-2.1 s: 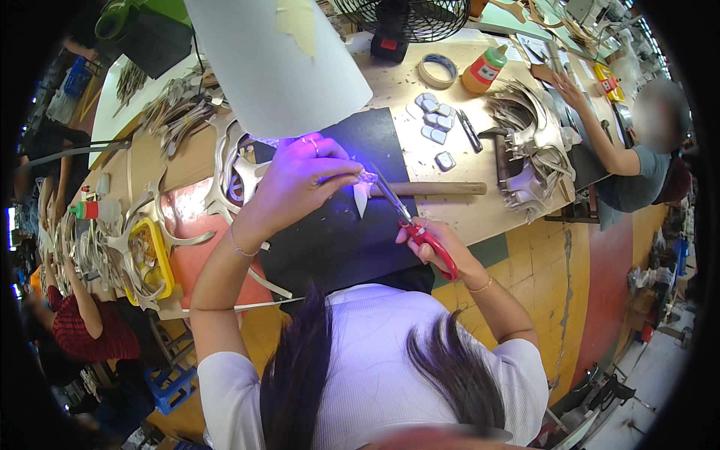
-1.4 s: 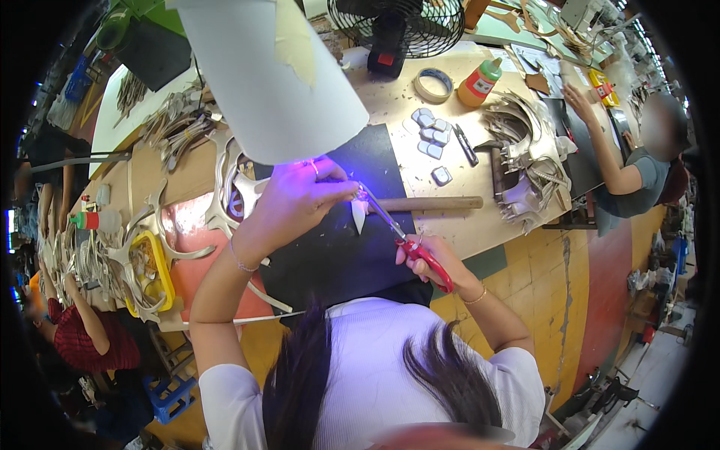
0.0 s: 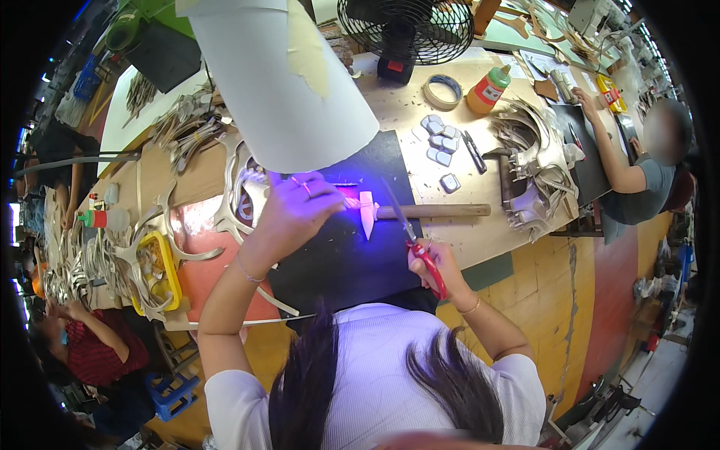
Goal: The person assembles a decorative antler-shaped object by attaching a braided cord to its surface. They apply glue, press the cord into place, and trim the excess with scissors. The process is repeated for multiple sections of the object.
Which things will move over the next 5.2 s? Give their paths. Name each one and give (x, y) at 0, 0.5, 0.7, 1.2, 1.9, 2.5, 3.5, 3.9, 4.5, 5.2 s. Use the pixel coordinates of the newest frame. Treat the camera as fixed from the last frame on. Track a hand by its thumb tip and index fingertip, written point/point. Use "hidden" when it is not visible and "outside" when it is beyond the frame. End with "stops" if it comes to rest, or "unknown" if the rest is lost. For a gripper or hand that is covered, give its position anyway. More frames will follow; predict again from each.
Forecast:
red-handled scissors: (414, 244) (420, 241) (417, 245) (410, 240) (410, 229) (432, 221) (393, 227) (396, 229) (402, 228) (414, 252)
braided silver strip: hidden hidden hidden hidden (349, 214) (369, 240) (365, 235) (365, 237) (359, 229) (339, 211)
left hand: (337, 204)/(339, 198) (327, 134)/(325, 130) (318, 109)/(317, 101) (311, 105)/(315, 92) (363, 178)/(362, 161) (367, 193)/(365, 176) (370, 191)/(366, 175) (370, 192)/(370, 180) (368, 185)/(370, 171) (357, 215)/(349, 187)
right hand: (401, 261)/(414, 265) (417, 251)/(411, 264) (410, 255)/(410, 266) (401, 249)/(403, 260) (406, 252)/(387, 218) (434, 244)/(403, 217) (378, 252)/(381, 236) (376, 248)/(389, 242) (379, 244)/(392, 240) (406, 280)/(414, 267)

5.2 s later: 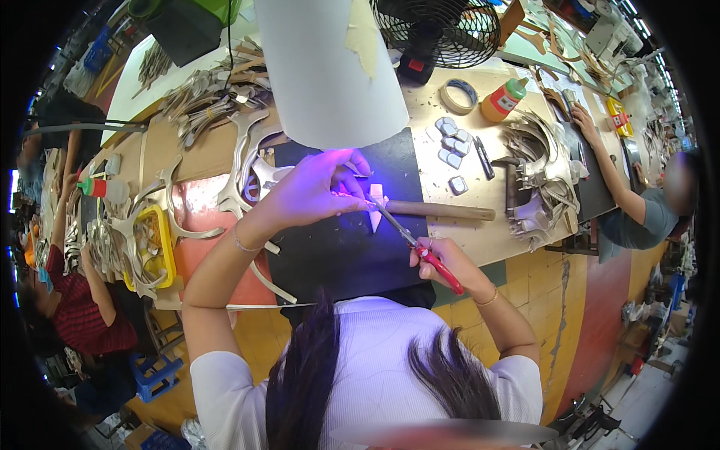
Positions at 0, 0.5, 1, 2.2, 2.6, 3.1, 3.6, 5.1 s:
red-handled scissors: (420, 249) (416, 242) (513, 173) (532, 142) (420, 212) (414, 214) (415, 214) (419, 246)
braided silver strip: (351, 199) (350, 198) (311, 180) (321, 172) (375, 212) (377, 220) (378, 220) (350, 197)
left hand: (369, 205)/(363, 177) (363, 200)/(354, 169) (340, 183)/(338, 174) (326, 95)/(343, 91) (383, 171)/(384, 161) (385, 177)/(385, 169) (386, 177)/(386, 167) (359, 201)/(352, 196)
right hand: (410, 275)/(417, 264) (400, 270)/(425, 261) (486, 188)/(501, 197) (485, 175)/(498, 169) (405, 239)/(392, 227) (399, 237)/(389, 228) (390, 231)/(399, 235) (395, 271)/(421, 263)

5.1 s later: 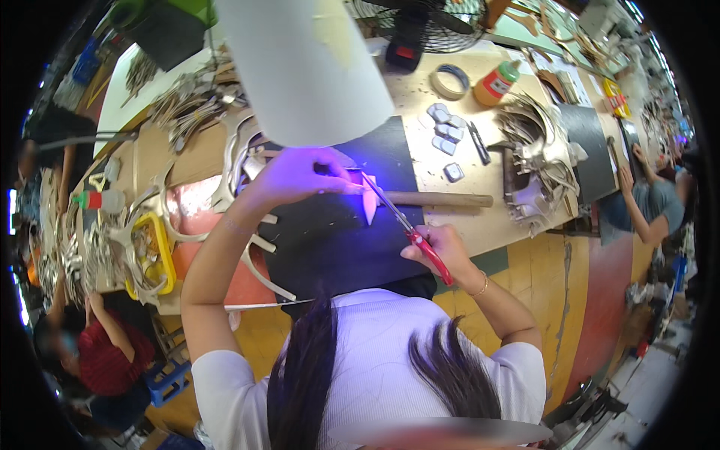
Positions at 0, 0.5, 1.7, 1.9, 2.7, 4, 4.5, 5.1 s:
red-handled scissors: (413, 234) (510, 211) (492, 212) stops
braided silver strip: (343, 186) (314, 187) (309, 151) stops
braided silver strip: hidden hidden hidden hidden hidden hidden (333, 251) (310, 222)
antler-shaped metallic leather piece: (248, 256) (248, 256) (248, 256) (248, 256) (248, 256) (257, 230) (255, 232) (267, 224)
antler-shaped metallic leather piece: (158, 187) (158, 187) (158, 187) (161, 184) (116, 221) (123, 229) stops
left hand: (351, 190)/(345, 185) (326, 189)/(321, 180) (219, 170)/(212, 152) (205, 219)/(204, 207) (99, 214)/(94, 206) (342, 208)/(340, 194) (325, 202)/(328, 191) (339, 201)/(336, 187)
right hand: (393, 259)/(419, 249) (501, 222)/(514, 223) (463, 191)/(469, 185) (452, 192)/(457, 184) (411, 197)/(414, 185) (352, 116)/(350, 102) (355, 219)/(346, 214) (397, 202)/(391, 183)

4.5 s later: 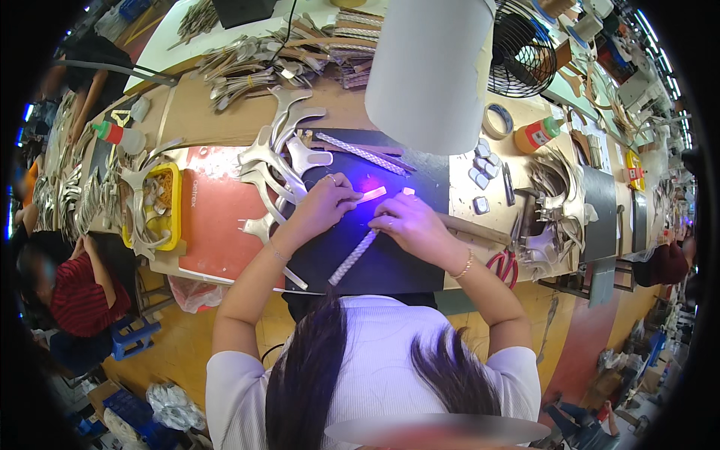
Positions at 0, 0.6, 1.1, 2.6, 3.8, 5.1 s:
wooden-handled hammer: (459, 224) (450, 222) (460, 211) stops
braided silver strip: (354, 255) (337, 221) stops
antler-shaped metallic leather piece: (281, 216) (296, 214) stops
left hand: (354, 206)/(360, 195) (370, 208)/(371, 194) (369, 211)/(371, 203) (368, 208)/(376, 191) (369, 201)/(377, 186) (369, 202)/(370, 195)
right hand: (383, 229)/(376, 223) (424, 223)/(423, 204) (442, 191)/(448, 177) (380, 226)/(382, 201) (378, 232)/(380, 201) (471, 159)/(466, 146)

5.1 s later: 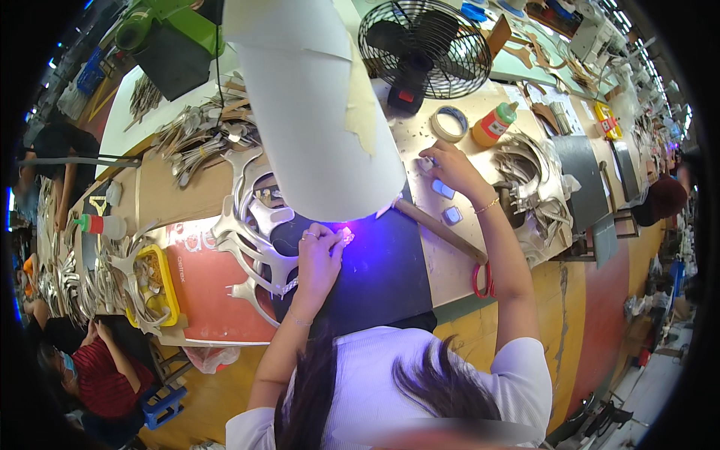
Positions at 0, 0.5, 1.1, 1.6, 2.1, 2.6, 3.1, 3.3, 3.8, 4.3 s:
wooden-handled hammer: (435, 227) (435, 227) (435, 227) (435, 227) (435, 227) (435, 227) (435, 227) (435, 227) (430, 221) (405, 254)
small rounded white patch: (426, 163) (397, 192) (353, 233) (353, 233) (357, 230) (358, 229) (355, 228) (361, 226) (356, 227) (356, 227)
right hand: (433, 169)/(426, 158) (422, 169)/(417, 155) (361, 231)/(362, 226) (361, 230)/(361, 224) (360, 230)/(360, 221) (359, 230)/(360, 221) (367, 244)/(358, 235) (372, 251)/(361, 234) (414, 212)/(409, 189) (389, 253)/(377, 228)

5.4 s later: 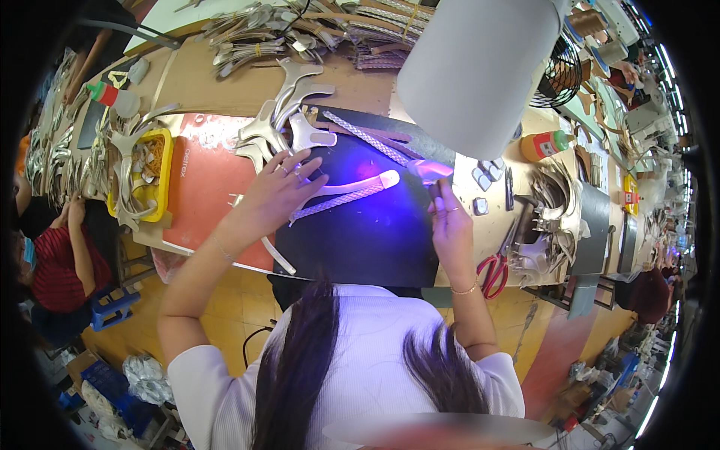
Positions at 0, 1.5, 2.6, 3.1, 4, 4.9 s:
wooden-handled hammer: (444, 208) (427, 250) (443, 271) (453, 217) stops
braided silver strip: (340, 201) (360, 189) (363, 184) hidden hidden hidden
antler-shaped metallic leather piece: (287, 202) (309, 196) (310, 193) (299, 201) (605, 254) hidden
small rounded white patch: (389, 178) (397, 219) (398, 220) (400, 242) hidden hidden
left hand: (303, 194)/(327, 176) (330, 179)/(334, 177) (335, 176)/(335, 180) (326, 186)/(334, 167) (398, 223)/(404, 196) (280, 178)/(287, 165)
right hand: (435, 201)/(438, 173) (422, 248)/(420, 216) (418, 252)/(416, 224) (423, 203)/(427, 179) (614, 257)/(613, 251) (425, 159)/(428, 147)

